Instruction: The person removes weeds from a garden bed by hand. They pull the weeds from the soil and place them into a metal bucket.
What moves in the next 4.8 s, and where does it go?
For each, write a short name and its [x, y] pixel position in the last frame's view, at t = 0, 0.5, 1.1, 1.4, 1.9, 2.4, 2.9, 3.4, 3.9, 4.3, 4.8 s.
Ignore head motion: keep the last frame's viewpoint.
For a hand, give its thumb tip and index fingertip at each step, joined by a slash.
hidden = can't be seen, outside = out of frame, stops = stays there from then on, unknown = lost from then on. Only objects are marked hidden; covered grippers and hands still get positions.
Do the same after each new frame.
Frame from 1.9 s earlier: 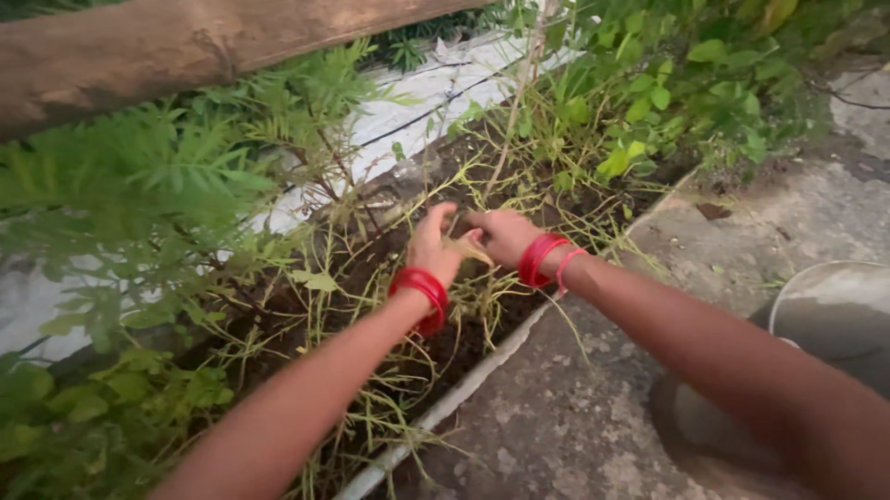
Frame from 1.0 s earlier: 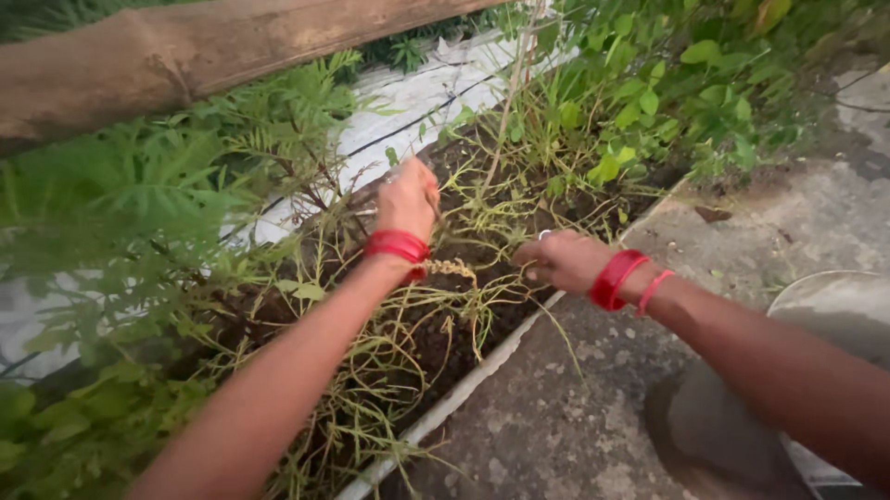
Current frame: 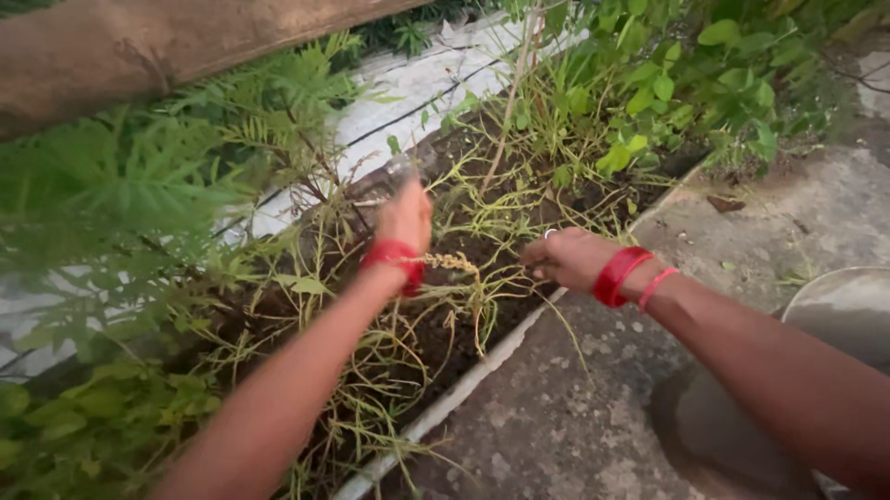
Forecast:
small thin stick: hidden hidden [433, 215] [432, 208] [443, 215] [454, 223] [462, 211] [464, 198] [459, 215] [457, 209] hidden
left hand: [415, 186]/[420, 187] [412, 196]/[415, 195] [424, 195]/[425, 194] [415, 182]/[416, 186] [438, 176]/[440, 172] [437, 198]/[446, 197] [446, 181]/[449, 181] [444, 165]/[447, 167] [451, 189]/[454, 194] [440, 181]/[447, 182] [457, 167]/[466, 170]
right hand: [537, 273]/[522, 260] [524, 246]/[513, 183] [523, 233]/[514, 181] [523, 229]/[515, 178] [525, 228]/[517, 179] [573, 181]/[573, 129] [585, 186]/[576, 150] [571, 236]/[553, 198] [570, 219]/[557, 180] stops

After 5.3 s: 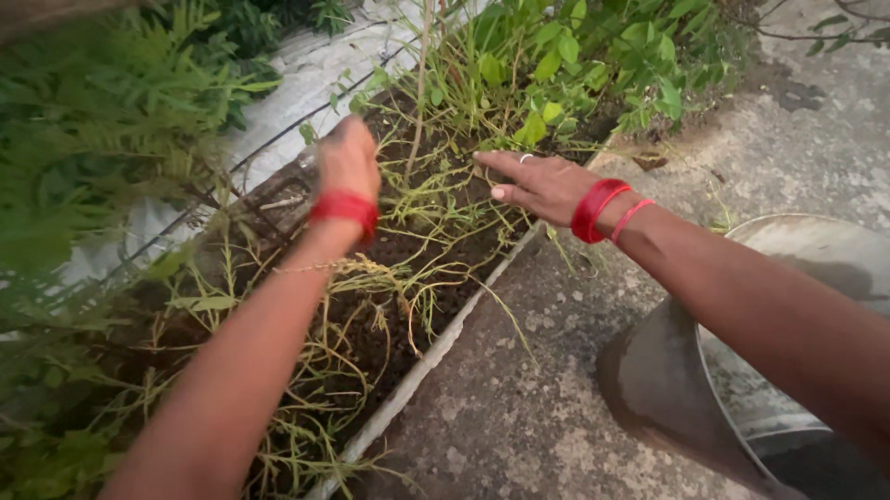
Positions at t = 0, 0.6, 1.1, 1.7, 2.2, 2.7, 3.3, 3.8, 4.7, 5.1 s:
small thin stick: hidden hidden hidden [513, 102] [498, 146] [496, 132] [492, 134] [500, 159] [497, 159] [494, 145]
left hand: [360, 137]/[364, 137] [357, 142]/[357, 129] [387, 120]/[396, 105] [525, 70]/[497, 86] [497, 252]/[457, 226] [517, 280]/[451, 238] [504, 277]/[444, 242] stops
right hand: [496, 196]/[479, 155] [496, 193]/[480, 151] [499, 182]/[491, 154] [518, 115]/[512, 110] [494, 131]/[498, 137] [499, 109]/[494, 121] [497, 120]/[492, 136] [496, 129]/[495, 134] [494, 133]/[491, 150] [500, 118]/[496, 139]

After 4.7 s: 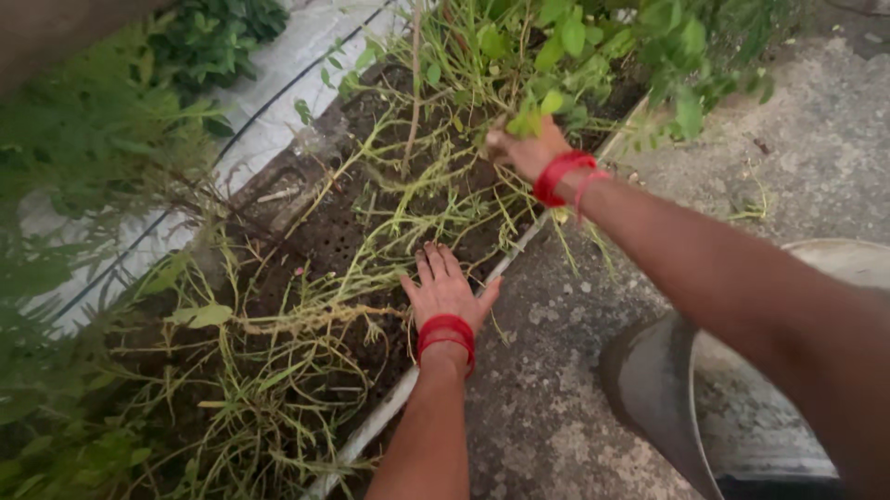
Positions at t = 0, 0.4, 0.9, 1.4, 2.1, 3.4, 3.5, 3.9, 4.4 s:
small thin stick: [494, 160] [490, 144] [480, 163] [484, 147] [488, 125] [483, 139] [486, 162] [480, 172] hidden
right hand: [490, 132]/[487, 149] [496, 115]/[493, 135] [469, 131]/[475, 137] [483, 131]/[485, 127] [497, 111]/[497, 124] [477, 141]/[481, 156] [479, 136]/[480, 149] [470, 147]/[477, 157] [464, 99]/[459, 125]

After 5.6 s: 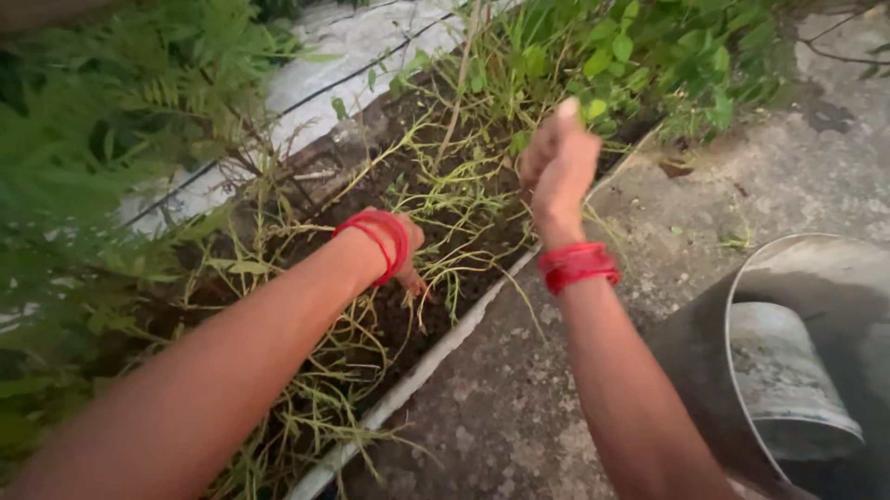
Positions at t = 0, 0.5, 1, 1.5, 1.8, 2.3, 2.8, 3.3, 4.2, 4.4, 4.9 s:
small thin stick: [527, 194] [499, 219] [514, 200] [523, 205] [514, 202] [520, 202] [511, 230] [505, 219] [504, 211] [504, 217] [514, 205]
right hand: [566, 121]/[548, 169] [525, 131]/[529, 175] [535, 137]/[533, 184] [551, 125]/[550, 171] [537, 128]/[538, 172] [550, 135]/[542, 182] [558, 154]/[549, 198] [536, 154]/[529, 197] [533, 133]/[533, 174] [533, 134]/[532, 173] [544, 128]/[542, 169]

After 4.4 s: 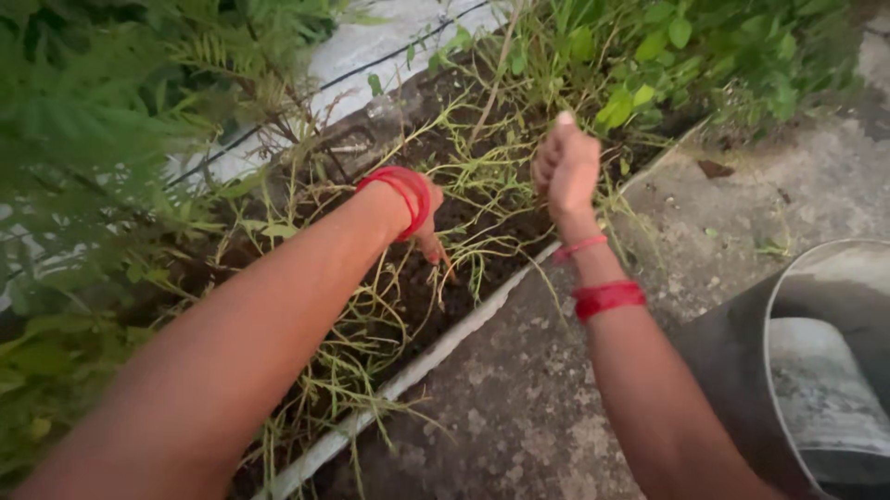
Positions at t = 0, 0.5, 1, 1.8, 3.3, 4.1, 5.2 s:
small thin stick: [540, 192] [552, 179] [579, 170] [559, 168] [566, 217] [538, 205] [557, 192]
left hand: [430, 263]/[420, 215] [429, 263]/[419, 212] [428, 261]/[417, 212] [429, 260]/[420, 220] [523, 159]/[521, 159] [497, 148]/[500, 148] [479, 145]/[485, 142]
right hand: [579, 103]/[574, 146] [593, 96]/[585, 143] [616, 93]/[602, 141] [597, 102]/[585, 151] [617, 138]/[601, 188] [564, 149]/[560, 194] [566, 133]/[568, 173]

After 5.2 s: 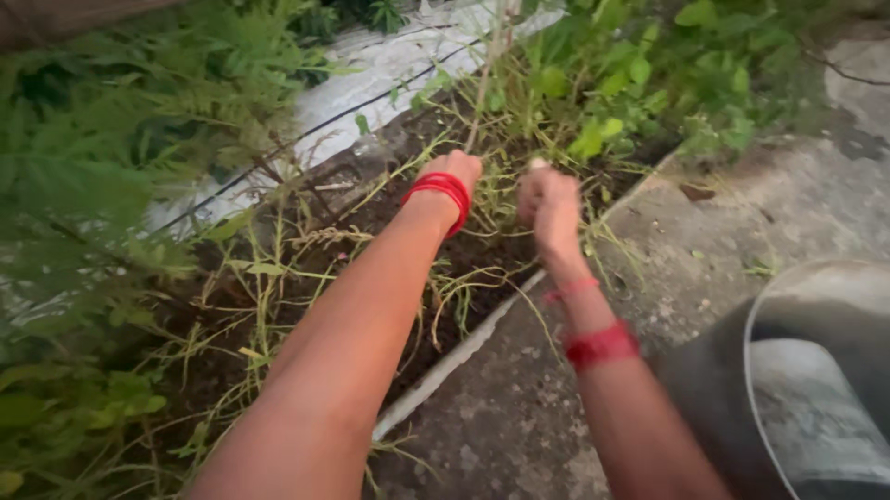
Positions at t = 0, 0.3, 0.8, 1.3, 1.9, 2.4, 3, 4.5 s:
small thin stick: [534, 225] [539, 221] [507, 221] [505, 243] [512, 239] [518, 236] [555, 216] [534, 191]
left hand: [460, 179]/[467, 176] [482, 224]/[456, 189] [461, 173]/[466, 169] [457, 178]/[461, 169] [459, 180]/[464, 176] [467, 195]/[461, 180] [458, 192]/[463, 181] [488, 237]/[483, 191]
right hand: [541, 167]/[545, 206] [579, 148]/[581, 198] [524, 170]/[527, 208] [534, 172]/[540, 212] [539, 174]/[540, 212] [548, 153]/[555, 187] [582, 165]/[575, 204] [535, 156]/[528, 187]

